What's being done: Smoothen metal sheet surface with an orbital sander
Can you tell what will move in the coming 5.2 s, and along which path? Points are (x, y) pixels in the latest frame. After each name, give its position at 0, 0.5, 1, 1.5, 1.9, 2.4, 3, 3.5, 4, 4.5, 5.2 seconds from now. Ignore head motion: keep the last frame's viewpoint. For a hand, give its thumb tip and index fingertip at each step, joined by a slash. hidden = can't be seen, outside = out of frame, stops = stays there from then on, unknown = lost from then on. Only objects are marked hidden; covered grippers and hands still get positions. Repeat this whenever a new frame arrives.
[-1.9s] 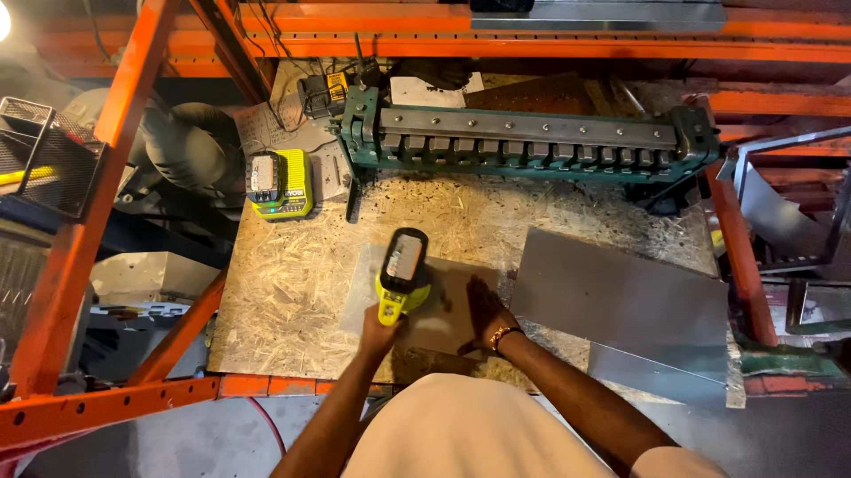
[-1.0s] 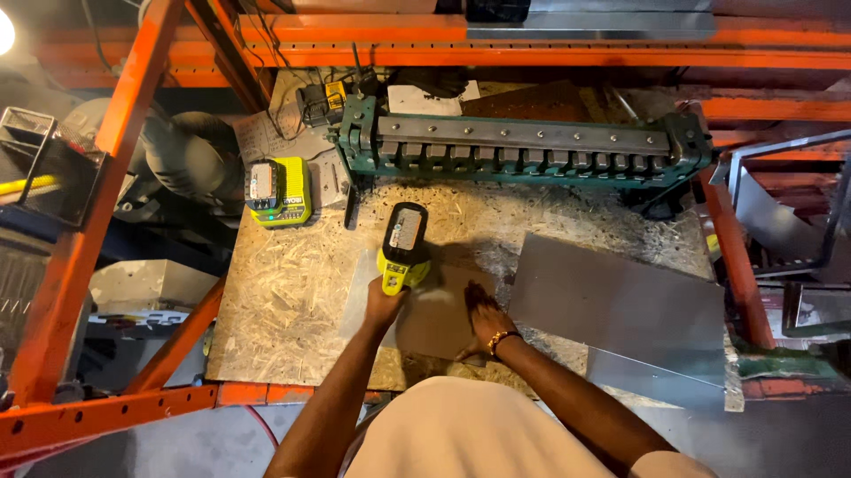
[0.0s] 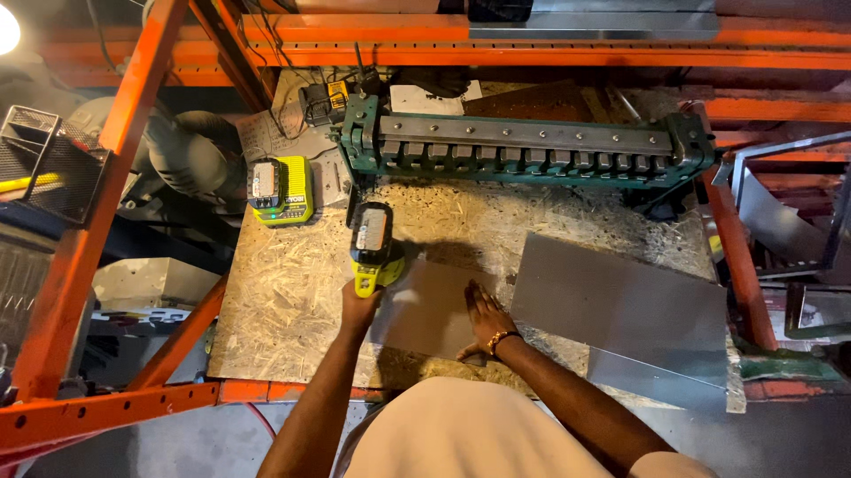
lime green and black orbital sander: (374, 248) (379, 251) (365, 254) (384, 256) (384, 270) (390, 272) (376, 275) (370, 273) (410, 278) (396, 275) (362, 285)
left hand: (385, 291)/(377, 289) (387, 293)/(379, 291) (375, 296)/(367, 294) (390, 298)/(384, 296) (388, 312)/(383, 310) (395, 317)/(390, 313) (381, 317)/(375, 316) (382, 319)/(374, 316) (411, 324)/(407, 317) (401, 320)/(400, 317) (370, 329)/(363, 328)

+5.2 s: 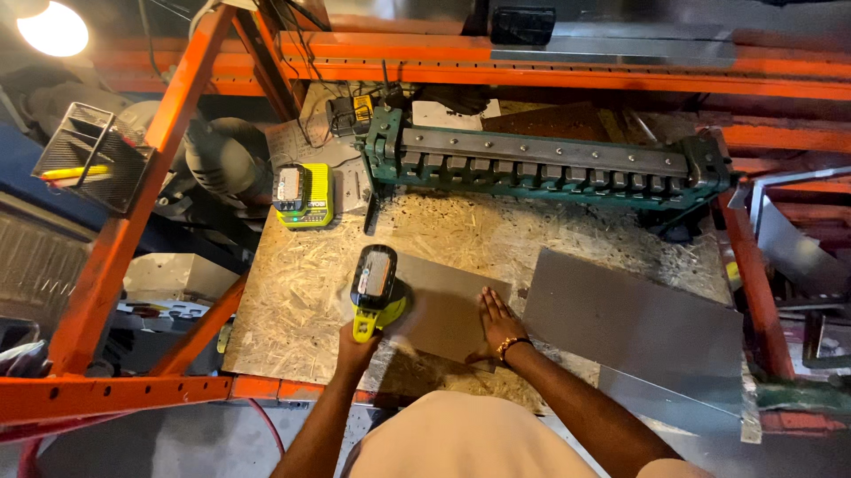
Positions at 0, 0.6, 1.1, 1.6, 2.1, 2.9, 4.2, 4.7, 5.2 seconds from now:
lime green and black orbital sander: (376, 291) (409, 315) (447, 312) (445, 313) (458, 287) (499, 278) (412, 277) (398, 309) (396, 307)
small rectangular metal sheet: (433, 309) (434, 304) (431, 303) (431, 302) (428, 303) (435, 305) (434, 303) (430, 291) (419, 305)
left hand: (381, 334)/(375, 333) (409, 362)/(405, 356) (441, 360)/(445, 351) (438, 363)/(441, 355) (453, 330)/(451, 326) (488, 313)/(485, 312) (411, 323)/(407, 316) (401, 358)/(398, 354) (400, 357)/(397, 349)
right hand: (471, 365)/(478, 297) (470, 363)/(480, 293) (486, 357)/(484, 306) (472, 374)/(475, 345) (482, 389)/(489, 385) (482, 374)/(488, 381) (451, 350)/(488, 320) (437, 324)/(489, 289) (454, 290)/(447, 265)

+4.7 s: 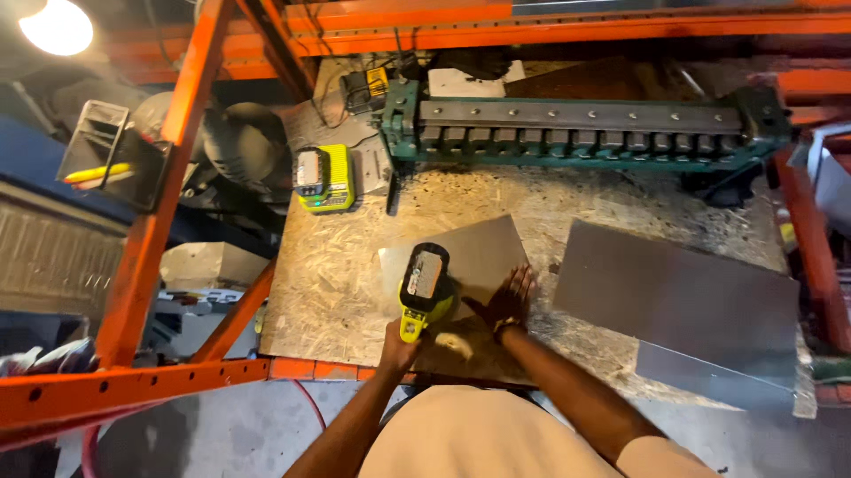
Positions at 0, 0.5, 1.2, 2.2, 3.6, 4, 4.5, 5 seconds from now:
lime green and black orbital sander: (423, 289) (420, 288) (454, 230) (492, 243) (481, 218) (471, 222) stops
small rectangular metal sheet: (455, 270) (444, 283) (453, 287) (462, 292) (473, 298) stops
left hand: (428, 338)/(425, 334) (427, 338)/(423, 330) (458, 276)/(453, 270) (487, 283)/(484, 280) (478, 258)/(474, 255) (467, 262)/(463, 260) (475, 262)/(473, 257) (473, 256)/(469, 253)
right hand: (463, 302)/(516, 265) (479, 266)/(472, 242) (456, 336)/(471, 291) (465, 341)/(503, 291) (502, 329)/(503, 289) (472, 341)/(507, 290) (489, 342)/(507, 289) (477, 348)/(507, 288)

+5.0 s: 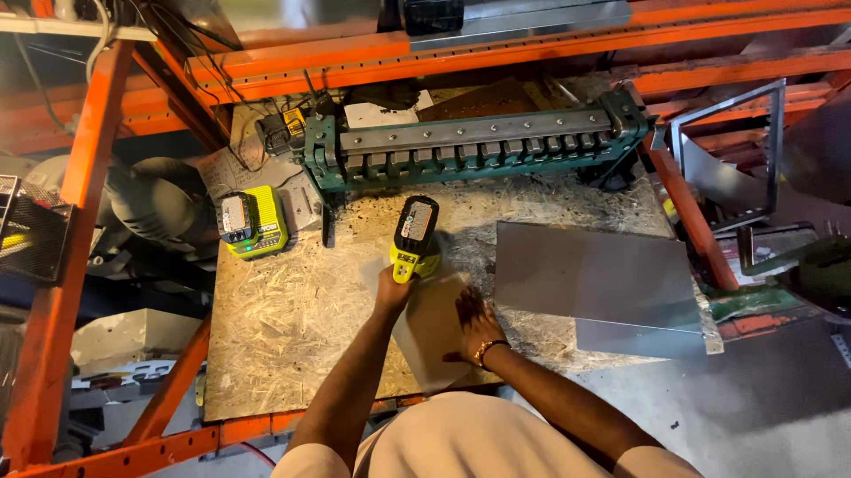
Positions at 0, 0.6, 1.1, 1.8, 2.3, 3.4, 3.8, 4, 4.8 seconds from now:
lime green and black orbital sander: (414, 239) (425, 249) (426, 256) (443, 273) (437, 284) (403, 265) (392, 253) (388, 253) (412, 246)
left hand: (420, 275)/(416, 273) (430, 289)/(425, 285) (432, 296)/(428, 291) (442, 315)/(439, 309) (435, 326)/(431, 321) (408, 306)/(406, 302) (403, 293)/(400, 289) (398, 292)/(396, 289) (420, 283)/(415, 281)
right hand: (441, 363)/(458, 299) (447, 347)/(454, 316) (457, 358)/(468, 355) (430, 364)/(472, 305) (433, 362)/(473, 314) (445, 359)/(469, 318) (444, 359)/(471, 302) (442, 360)/(469, 297) (447, 357)/(467, 296)

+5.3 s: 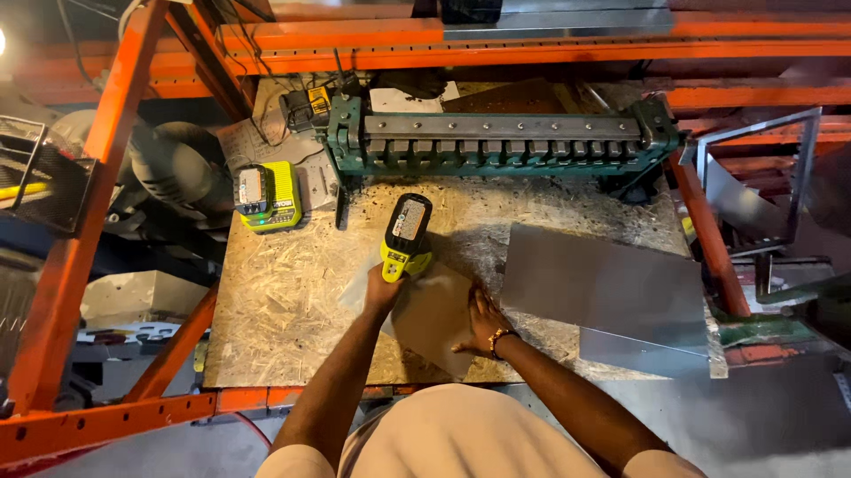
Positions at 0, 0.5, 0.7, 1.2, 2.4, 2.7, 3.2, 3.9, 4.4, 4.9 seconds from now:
lime green and black orbital sander: (406, 236) (410, 237) (401, 235) (392, 244) (370, 261) (372, 282) (346, 279) (305, 261) (257, 287) (276, 311)
small rectangular metal sheet: (418, 305) (415, 304) (414, 305) (413, 307) (415, 312) (421, 315) (435, 331) (444, 305) (426, 302) (435, 288)
left hand: (409, 277)/(405, 273) (415, 277)/(408, 272) (409, 274)/(402, 269) (395, 282)/(390, 280) (383, 291)/(370, 304) (383, 307)/(374, 323) (357, 314)/(354, 334) (325, 314)/(323, 331) (293, 354)/(250, 349) (303, 374)/(313, 378)
right hand: (453, 355)/(471, 298) (453, 355)/(471, 310) (451, 358)/(467, 301) (451, 357)/(465, 298) (460, 352)/(470, 311) (449, 373)/(461, 339) (489, 376)/(472, 360) (493, 314)/(493, 315) (414, 246)/(416, 240) (449, 276)/(427, 226)

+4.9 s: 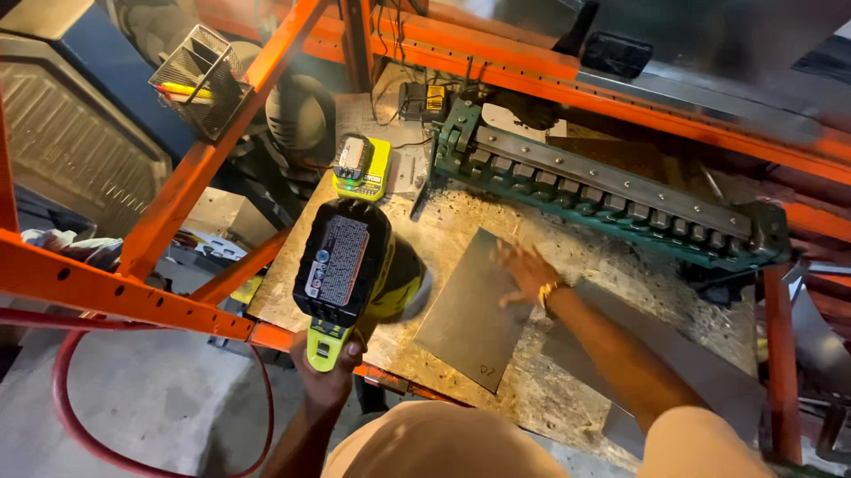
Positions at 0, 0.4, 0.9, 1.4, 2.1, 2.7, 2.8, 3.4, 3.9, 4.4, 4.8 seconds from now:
lime green and black orbital sander: (351, 276) (381, 264) (431, 278) (436, 294) (436, 302) (416, 284) (423, 296) (425, 283) (438, 294) (442, 275) (445, 300)
small rectangular metal sheet: (479, 309) (470, 319) (456, 321) (452, 319) (452, 320) (456, 323) stops
left hand: (356, 341)/(359, 349) (381, 321)/(383, 333) (436, 310)/(423, 322) (434, 334)/(425, 331) (431, 341)/(425, 338) (414, 327)/(408, 324) (418, 337)/(409, 332) (421, 326)/(413, 326) (431, 337)/(425, 333) (437, 318)/(430, 315) (438, 345)/(431, 337)
right hand: (497, 303)/(492, 249) (457, 356)/(489, 319) (459, 362)/(483, 310) (460, 364)/(486, 311) (457, 360)/(488, 311) (459, 364)/(491, 312) (460, 362)/(490, 313) (462, 366)/(493, 314) (461, 365)/(494, 315) (472, 370)/(494, 314) (473, 372)/(496, 315)

